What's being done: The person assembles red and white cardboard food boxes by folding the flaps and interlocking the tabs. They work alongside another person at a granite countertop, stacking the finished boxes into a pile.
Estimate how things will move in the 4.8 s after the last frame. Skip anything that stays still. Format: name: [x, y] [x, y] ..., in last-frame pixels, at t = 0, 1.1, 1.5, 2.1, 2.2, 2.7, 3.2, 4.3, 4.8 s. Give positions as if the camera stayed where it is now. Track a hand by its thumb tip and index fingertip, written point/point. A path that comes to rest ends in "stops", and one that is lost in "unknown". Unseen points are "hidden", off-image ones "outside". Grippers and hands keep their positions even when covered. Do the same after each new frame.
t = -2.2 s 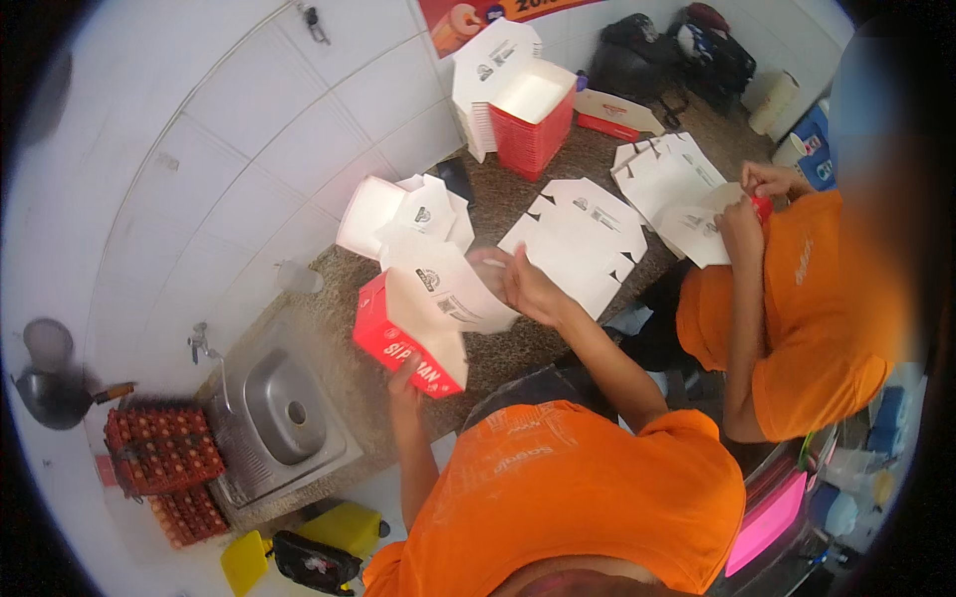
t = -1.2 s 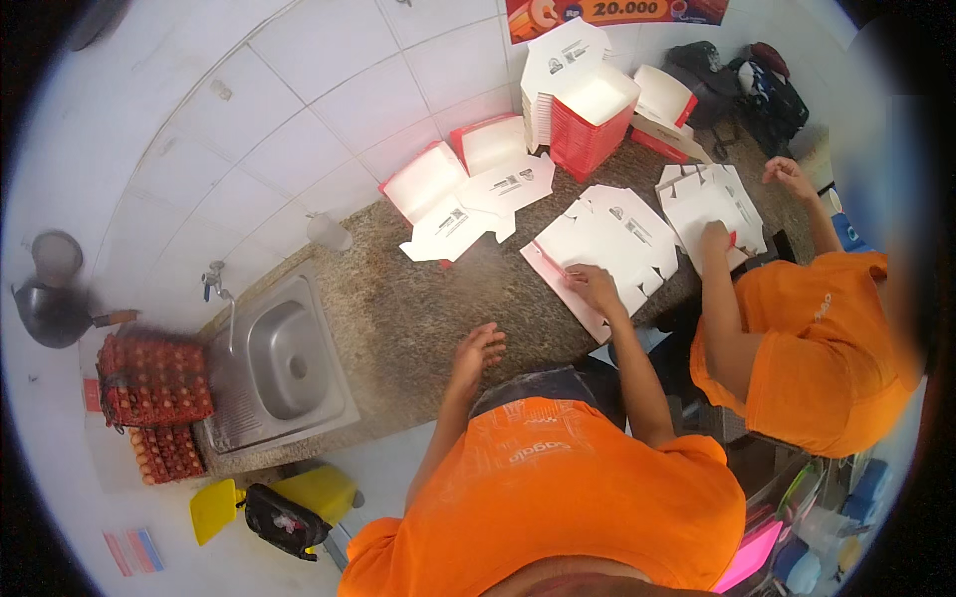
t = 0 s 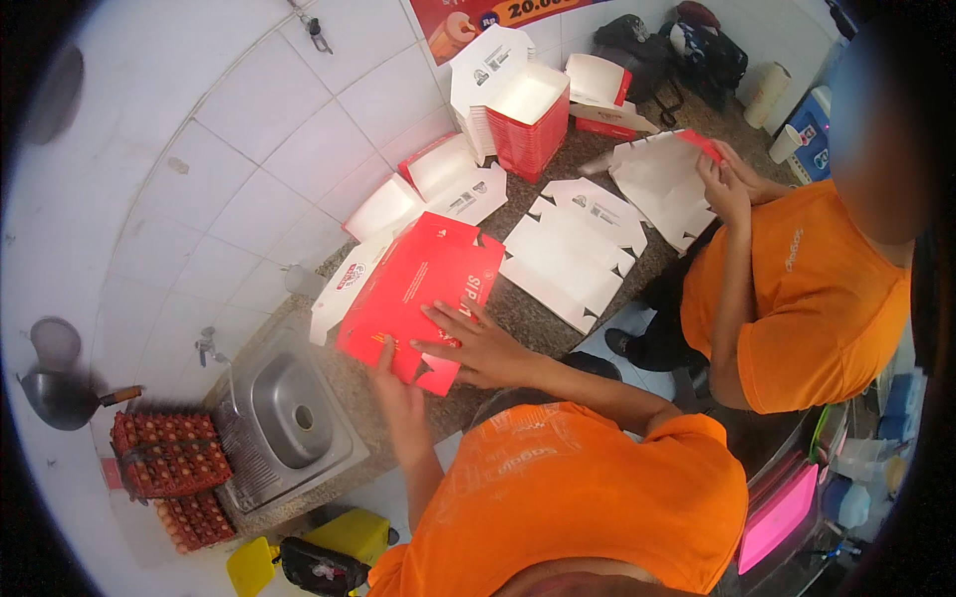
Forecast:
red and white cardboard food box: [414, 296] [372, 329] [375, 335] [382, 330] [410, 331] [504, 383] [480, 383] [437, 394] [480, 410]
left hand: [387, 336]/[387, 322] [385, 338]/[398, 321] [382, 341]/[395, 326] [422, 345]/[433, 333] [434, 345]/[441, 335] [470, 357]/[476, 348] [450, 351]/[449, 341] [438, 402]/[449, 389] [471, 391]/[483, 392]
right hand: [446, 369]/[425, 339] [427, 344]/[417, 325] [435, 351]/[424, 339] [449, 351]/[444, 337] [456, 341]/[448, 331] [497, 363]/[490, 343] [470, 383]/[467, 352] [445, 354]/[438, 340] [486, 379]/[473, 368]

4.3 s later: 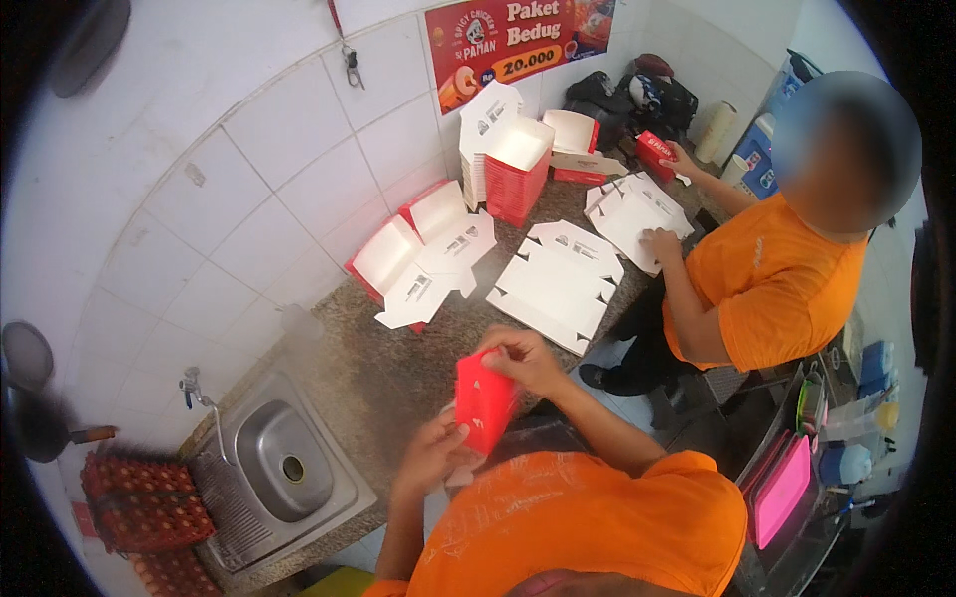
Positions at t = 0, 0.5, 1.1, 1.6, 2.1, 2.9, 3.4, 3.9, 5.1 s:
red and white cardboard food box: [484, 403] [530, 414] [482, 346] [447, 359] [503, 389] [428, 213] [451, 247] stops
red and white cardboard food box: [557, 284] [557, 284] [557, 284] [557, 284] [557, 284] [557, 284] [560, 284] [457, 336] [395, 336]
left hand: [468, 423]/[473, 410] [497, 408]/[506, 409] [463, 353]/[468, 341] [445, 363]/[462, 356] [443, 394]/[454, 354] [413, 363]/[422, 356] [447, 388]/[453, 382] [472, 368]/[460, 353] [433, 359]/[442, 346]
right hand: [482, 369]/[471, 358] [516, 391]/[503, 383] [496, 398]/[491, 381] [472, 382]/[475, 367] [497, 351]/[489, 320] [500, 302]/[497, 285] [551, 328]/[552, 310] [508, 384]/[504, 379] [476, 381]/[463, 356]

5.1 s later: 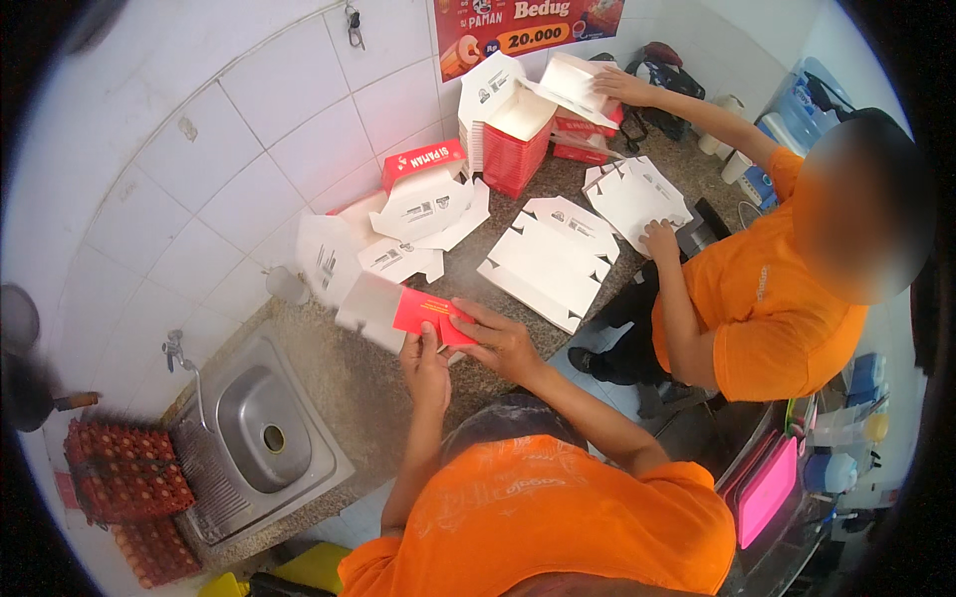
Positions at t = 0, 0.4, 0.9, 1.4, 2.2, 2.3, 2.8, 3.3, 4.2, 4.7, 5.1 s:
red and white cardboard food box: [381, 296] [392, 296] [382, 305] [375, 314] [479, 381] [479, 384] [469, 381] [451, 321] [497, 365] [501, 392] [506, 387]
left hand: [420, 324]/[429, 312] [420, 323]/[431, 309] [411, 336]/[421, 315] [407, 336]/[416, 320] [444, 361]/[450, 352] [444, 359]/[449, 351] [433, 350]/[436, 336] [350, 366]/[404, 331] [480, 385]/[492, 383] [482, 385]/[497, 391] [483, 375]/[498, 379]
right hand: [463, 350]/[451, 322] [452, 343]/[442, 312] [445, 347]/[435, 319] [434, 338]/[419, 315] [475, 367]/[470, 350] [474, 373]/[467, 356] [460, 408]/[453, 353] [516, 300]/[509, 285] [489, 350]/[485, 343] [498, 376]/[486, 361] [498, 362]/[487, 352]

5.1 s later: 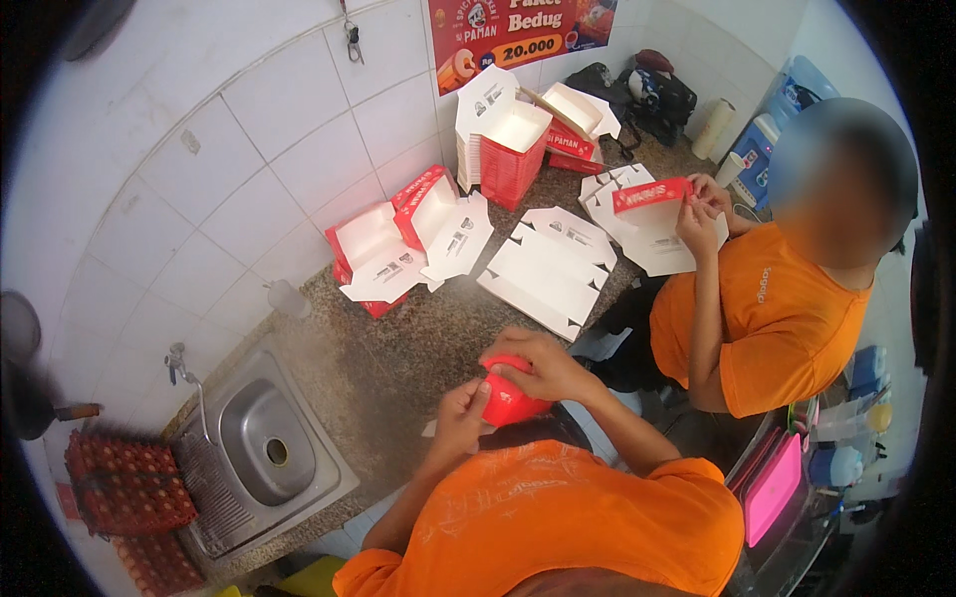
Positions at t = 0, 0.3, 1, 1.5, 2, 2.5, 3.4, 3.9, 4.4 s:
red and white cardboard food box: [509, 393] [519, 387] [443, 333] [450, 343] [512, 361] [476, 342] [454, 229] stops
red and white cardboard food box: [548, 270] [548, 270] [548, 270] [548, 270] [548, 270] [548, 270] [548, 270] [549, 266] [547, 236]
left hand: [485, 384]/[500, 387] [487, 381]/[501, 379] [423, 346]/[431, 337] [435, 335]/[454, 331] [390, 343]/[394, 313] [451, 401]/[449, 365] [429, 374]/[431, 370] [445, 371]/[449, 366] [449, 375]/[451, 368]
right hand: [500, 370]/[489, 361] [499, 378]/[491, 372] [476, 387]/[468, 369] [481, 360]/[476, 342] [518, 342]/[517, 304] [522, 297]/[492, 301] [530, 325]/[537, 298] [552, 315]/[550, 306] [583, 250]/[584, 247]

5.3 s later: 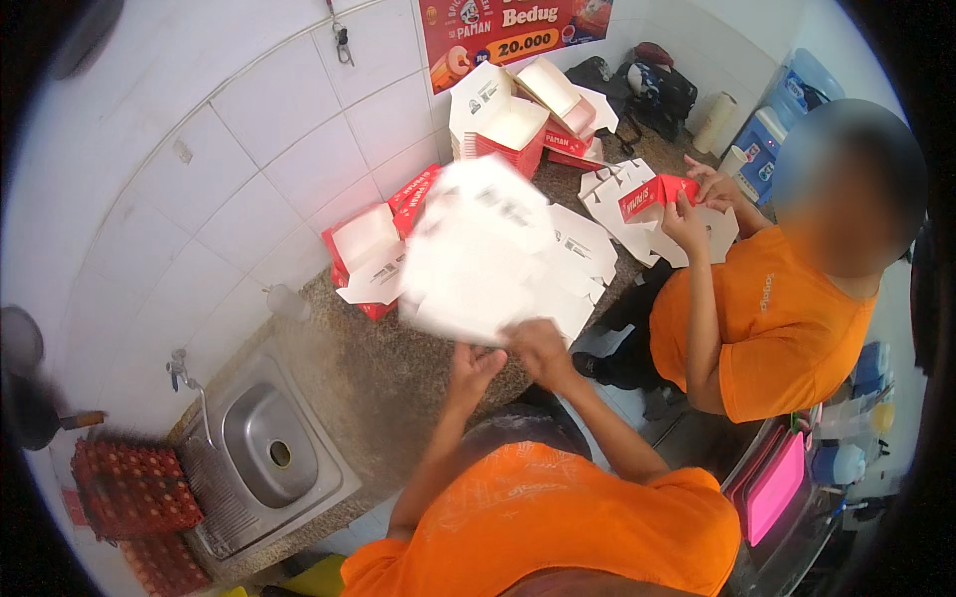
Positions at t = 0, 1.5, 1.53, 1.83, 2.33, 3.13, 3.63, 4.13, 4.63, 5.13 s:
red and white cardboard food box: [478, 254] [363, 346] [363, 343] [370, 359] [376, 346] [406, 334] [481, 393] [464, 388] [462, 343] [484, 368]
left hand: [493, 344]/[485, 327] [403, 347]/[416, 334] [403, 347]/[417, 335] [428, 354]/[431, 331] [397, 352]/[409, 330] [410, 352]/[418, 339] [457, 386]/[463, 381] [444, 365]/[434, 334] [434, 385]/[431, 363] [460, 393]/[456, 389]
right hand: [520, 341]/[520, 333] [460, 375]/[447, 346] [460, 377]/[447, 349] [460, 361]/[453, 332] [447, 362]/[435, 340] [444, 339]/[431, 325] [475, 376]/[470, 361] [454, 412]/[446, 364] [515, 313]/[511, 303] [485, 335]/[478, 328]

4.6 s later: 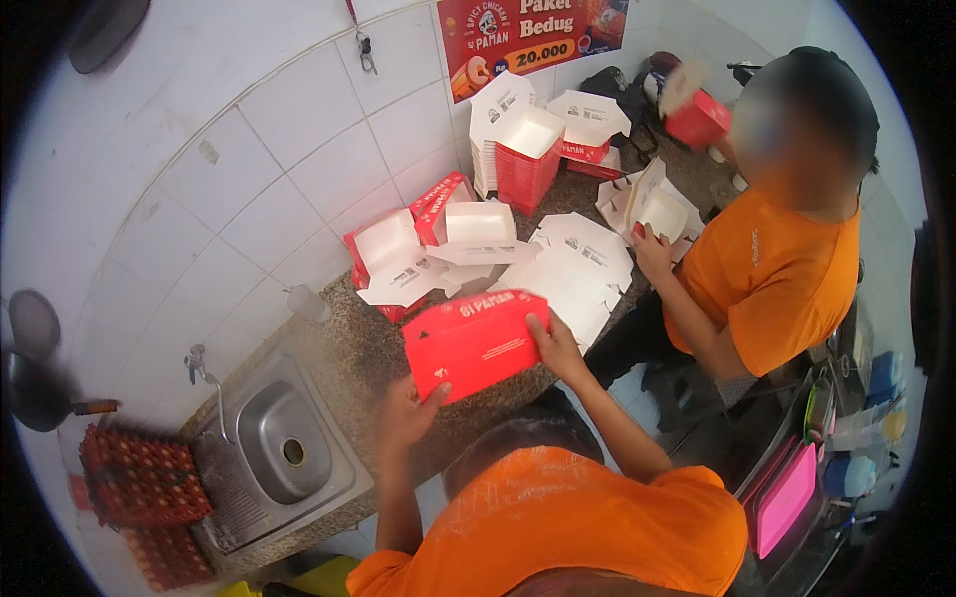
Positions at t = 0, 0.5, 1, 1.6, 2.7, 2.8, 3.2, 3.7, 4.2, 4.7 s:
red and white cardboard food box: [475, 343] [498, 368] [516, 407] [450, 340] [491, 374] [495, 366] [464, 330] [440, 242] [441, 208] [441, 208]
left hand: [448, 385]/[445, 364] [473, 394]/[469, 390] [494, 400]/[508, 409] [422, 347]/[432, 338] [358, 333]/[359, 307] [436, 366]/[445, 321] [459, 374]/[437, 338] [422, 363]/[446, 356] [453, 385]/[461, 377] [463, 376]/[470, 368]
right hand: [528, 316]/[524, 307] [498, 337]/[491, 330] [510, 391]/[498, 373] [497, 378]/[491, 369] [501, 358]/[507, 305] [495, 351]/[498, 301] [542, 291]/[511, 302] [494, 253]/[486, 251] [551, 326]/[549, 316] [582, 269]/[597, 277]

